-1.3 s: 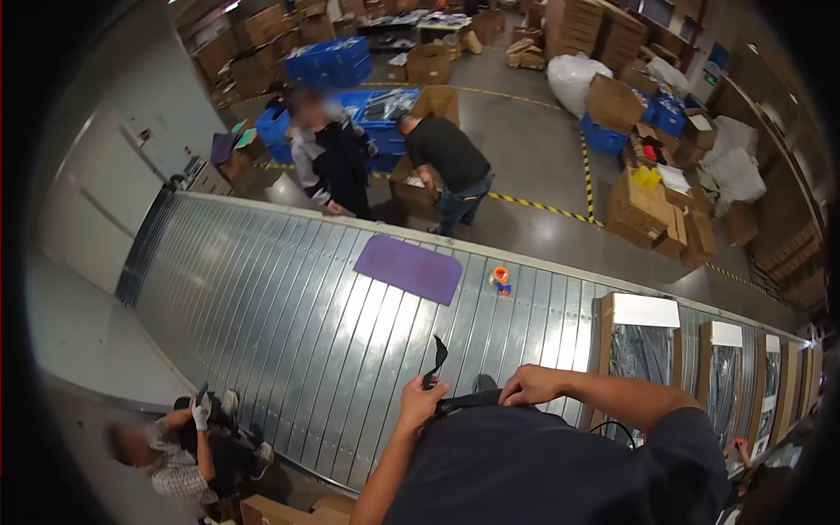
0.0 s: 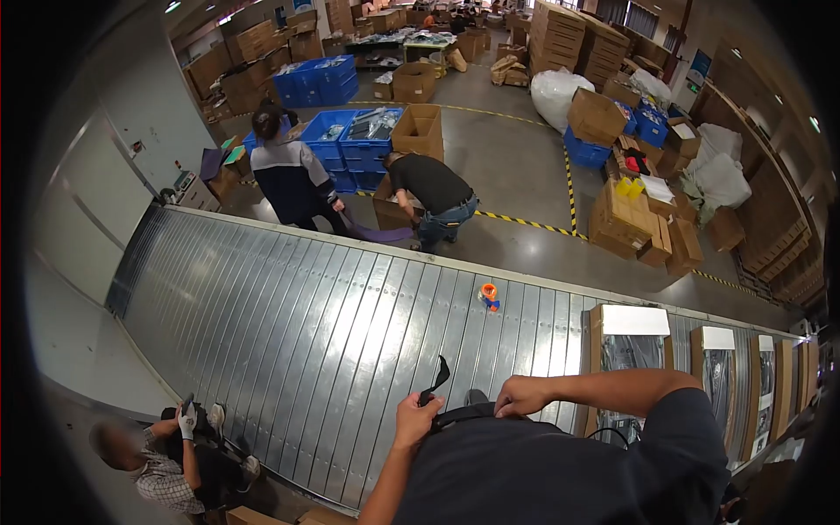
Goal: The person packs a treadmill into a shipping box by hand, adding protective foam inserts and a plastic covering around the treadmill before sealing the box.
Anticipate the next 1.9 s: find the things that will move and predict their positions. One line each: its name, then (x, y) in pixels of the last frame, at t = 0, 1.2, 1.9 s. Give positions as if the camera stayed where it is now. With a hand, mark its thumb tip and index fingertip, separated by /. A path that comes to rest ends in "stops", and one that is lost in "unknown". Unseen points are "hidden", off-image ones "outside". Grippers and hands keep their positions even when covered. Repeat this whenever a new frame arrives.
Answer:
left hand: (442, 399)/(436, 402) (463, 398)/(457, 401) (471, 401)/(466, 406)
right hand: (503, 416)/(498, 416) (524, 419)/(521, 413) (528, 413)/(529, 407)

